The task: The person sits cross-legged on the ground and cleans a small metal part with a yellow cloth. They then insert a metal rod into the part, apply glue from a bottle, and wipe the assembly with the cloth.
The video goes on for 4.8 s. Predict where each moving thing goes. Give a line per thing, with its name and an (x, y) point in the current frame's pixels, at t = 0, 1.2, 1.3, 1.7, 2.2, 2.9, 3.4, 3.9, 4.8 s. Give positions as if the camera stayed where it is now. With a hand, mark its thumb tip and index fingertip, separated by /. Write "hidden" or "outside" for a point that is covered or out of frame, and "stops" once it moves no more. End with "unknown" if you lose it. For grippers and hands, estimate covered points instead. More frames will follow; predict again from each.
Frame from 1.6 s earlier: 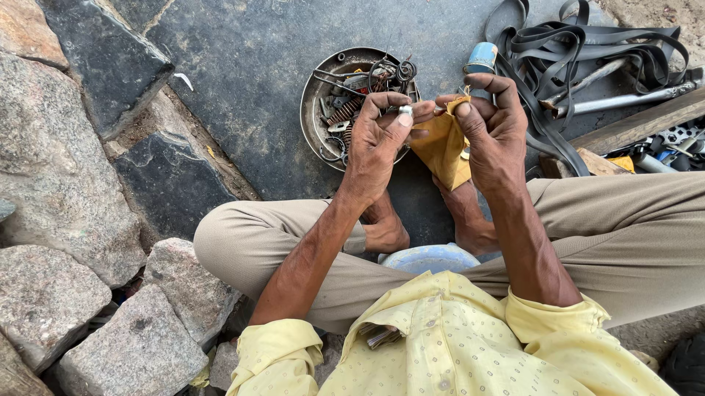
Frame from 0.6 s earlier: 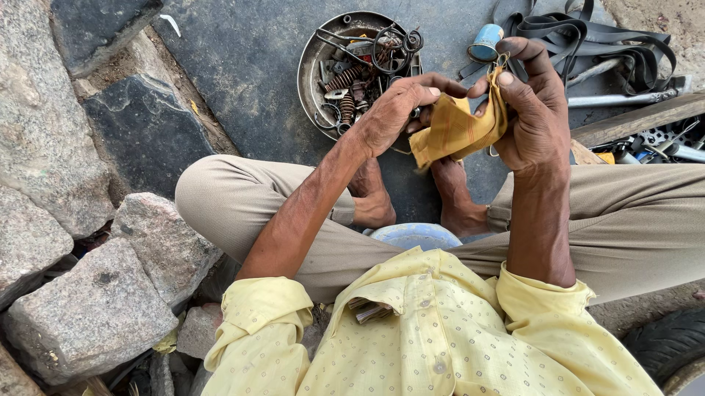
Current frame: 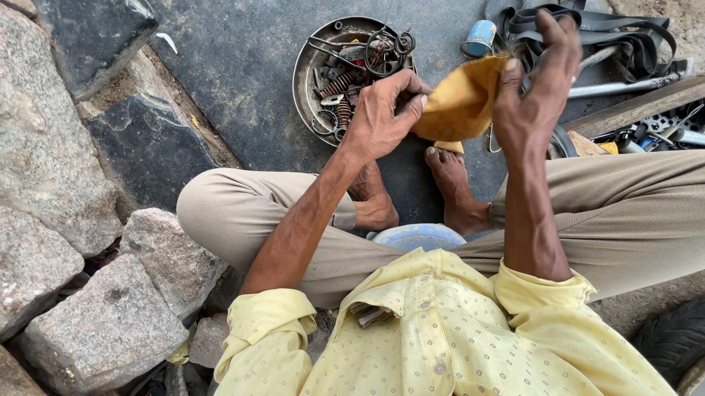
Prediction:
small silver metal bushing: hidden hidden hidden hidden hidden (399, 94) (415, 89) (417, 87) (420, 77)
yellow cloth: (463, 103) (428, 117) (433, 124) (435, 129) (442, 119) (439, 115) (438, 101) (441, 95) (438, 108)
left hand: (420, 100)/(421, 95) (420, 82)/(415, 115) (421, 82)/(414, 110) (420, 95)/(412, 100) (417, 88)/(416, 112) (391, 98)/(412, 71) (415, 99)/(422, 58) (416, 98)/(418, 75) (417, 82)/(416, 72)
right hand: (517, 59)/(544, 17) (428, 105)/(436, 98) (429, 110)/(435, 92) (432, 109)/(434, 93) (437, 120)/(429, 95) (443, 90)/(448, 89) (438, 94)/(441, 87) (432, 96)/(436, 86) (431, 95)/(437, 76)

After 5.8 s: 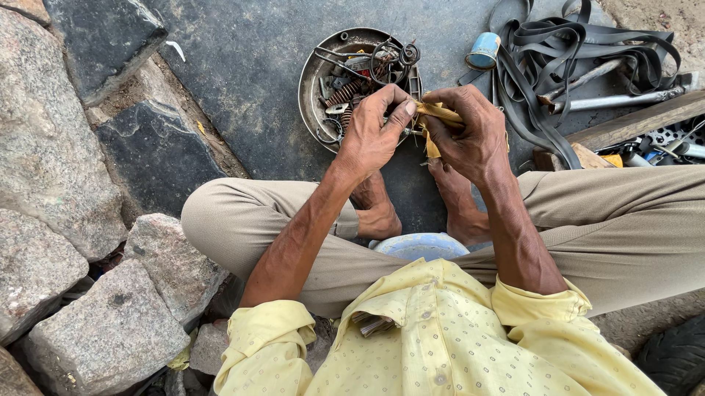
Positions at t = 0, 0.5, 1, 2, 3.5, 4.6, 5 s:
small silver metal bushing: (413, 103) hidden hidden hidden (408, 104) (428, 90) (430, 97)
yellow cloth: (436, 123) (435, 121) (447, 101) (438, 129) (440, 112) (430, 132) (432, 128)
left hand: (414, 101)/(408, 110) (402, 91)/(412, 137) (427, 113)/(420, 108) (418, 111)/(413, 105) (406, 107)/(419, 85) (419, 99)/(421, 84) (421, 104)/(422, 89)
right hand: (423, 119)/(429, 100) (430, 125)/(428, 108) (433, 110)/(435, 100) (436, 115)/(435, 93) (430, 115)/(433, 104) (436, 99)/(434, 92) (438, 94)/(436, 89)

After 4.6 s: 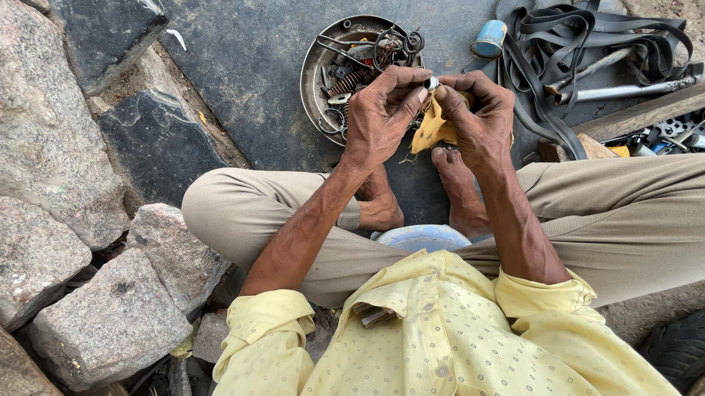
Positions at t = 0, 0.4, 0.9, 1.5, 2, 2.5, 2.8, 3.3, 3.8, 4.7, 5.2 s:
small silver metal bushing: (432, 82) (433, 90) (438, 86) (432, 87) (434, 88) (432, 100) (430, 106) (437, 93) (430, 95) hidden hidden
yellow cloth: (433, 125) (436, 122) (444, 123) (444, 122) (443, 126) (447, 109) (433, 99) (434, 102) (440, 106) (435, 108) (446, 116)
left hand: (422, 92)/(425, 77) (425, 97)/(426, 82) (428, 101)/(429, 77) (429, 101)/(428, 83) (426, 98)/(424, 89) (414, 90)/(409, 86) (384, 71)/(381, 73) (394, 69)/(391, 51) (436, 110)/(434, 83) (420, 109)/(422, 82) (445, 116)/(443, 113)
right hand: (439, 92)/(438, 85) (442, 87)/(440, 81) (443, 85)/(447, 81) (439, 94)/(442, 83) (435, 96)/(444, 84) (425, 108)/(436, 91) (429, 119)/(435, 99) (428, 104)/(436, 85) (428, 104)/(451, 75) (418, 109)/(428, 87) (453, 82)/(464, 86)

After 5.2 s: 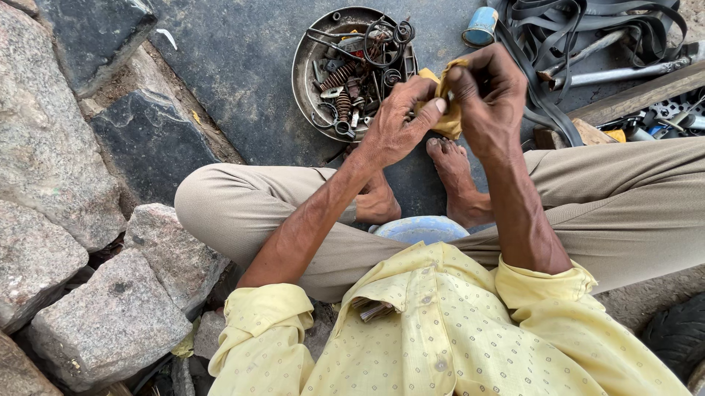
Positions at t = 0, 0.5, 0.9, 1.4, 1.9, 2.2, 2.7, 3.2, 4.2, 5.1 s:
small silver metal bushing: hidden (460, 118) (430, 64) (405, 69) (358, 28) (384, 49) (430, 100) (451, 122) (338, 29) (397, 66)
yellow cloth: (443, 105) (458, 112) (417, 58) (397, 80) (371, 108) (388, 120) (404, 136) (458, 118) (491, 81) (473, 130)
left hand: (442, 105)/(440, 101) (453, 120)/(461, 124) (416, 81)/(427, 67) (402, 67)/(411, 64) (351, 34)/(367, 32) (375, 49)/(397, 50) (429, 104)/(433, 105) (446, 124)/(453, 121) (322, 39)/(349, 9) (385, 74)/(414, 46)
right hand: (450, 69)/(460, 73) (509, 38)/(515, 51) (423, 88)/(436, 59) (407, 93)/(410, 96) (375, 131)/(397, 140) (404, 108)/(412, 77) (439, 94)/(436, 90) (527, 35)/(521, 39) (511, 49)/(514, 78) (430, 91)/(457, 58)

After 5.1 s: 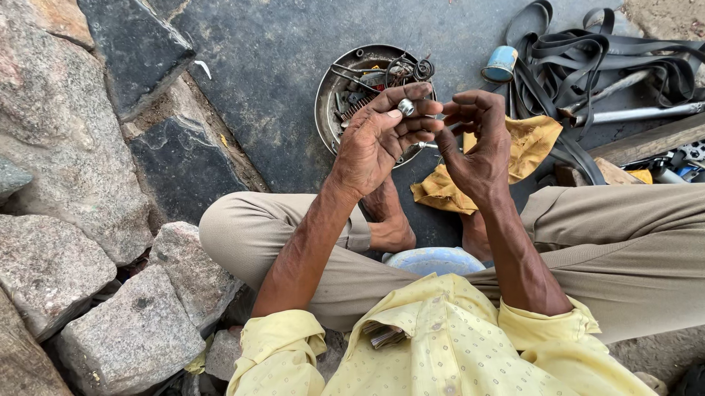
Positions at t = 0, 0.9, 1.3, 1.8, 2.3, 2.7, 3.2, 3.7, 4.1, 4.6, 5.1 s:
small silver metal bushing: (405, 107) (417, 106) (425, 113) (428, 117) stops
left hand: (394, 114)/(422, 90) (406, 109)/(424, 104) (423, 121)/(420, 110) (430, 129)/(422, 117) (435, 132)/(425, 120) (437, 133)/(425, 120) (430, 128)/(422, 117) (427, 126)/(427, 115) (426, 126)/(430, 112) (424, 124)/(431, 109) (423, 121)/(432, 107)
right hand: (437, 128)/(462, 100) (459, 114)/(467, 95) (442, 120)/(449, 106) (435, 124)/(441, 112) (438, 122)/(441, 112) (437, 123)/(440, 114) (436, 124)/(440, 113) (434, 123)/(442, 115) (434, 123)/(445, 105) (429, 127)/(442, 110) (432, 125)/(442, 112)

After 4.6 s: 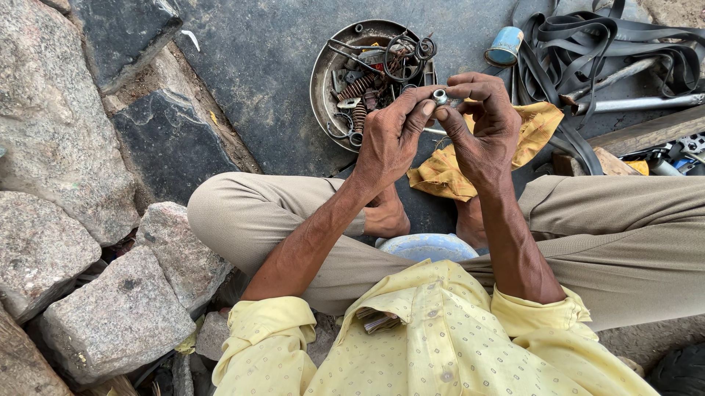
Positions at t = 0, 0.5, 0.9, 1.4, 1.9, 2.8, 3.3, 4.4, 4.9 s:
small silver metal bushing: (439, 97) (438, 98) (439, 98) (439, 99) (439, 99) (439, 100) (393, 73) (356, 114) (409, 121)
metal rod (drill bit): hidden hidden hidden hidden hidden hidden hidden (493, 114) (471, 120)
left hand: (430, 108)/(438, 91) (430, 105)/(439, 90) (430, 106)/(438, 93) (432, 108)/(437, 95) (429, 105)/(434, 92) (427, 104)/(433, 99) (389, 84)/(393, 69) (347, 120)/(357, 104) (401, 126)/(407, 107)
right hand: (437, 112)/(450, 93) (439, 109)/(451, 96) (439, 109)/(449, 96) (437, 111)/(447, 96) (439, 110)/(451, 95) (437, 113)/(454, 98) (442, 95)/(444, 86) (490, 122)/(503, 106) (481, 128)/(501, 118)

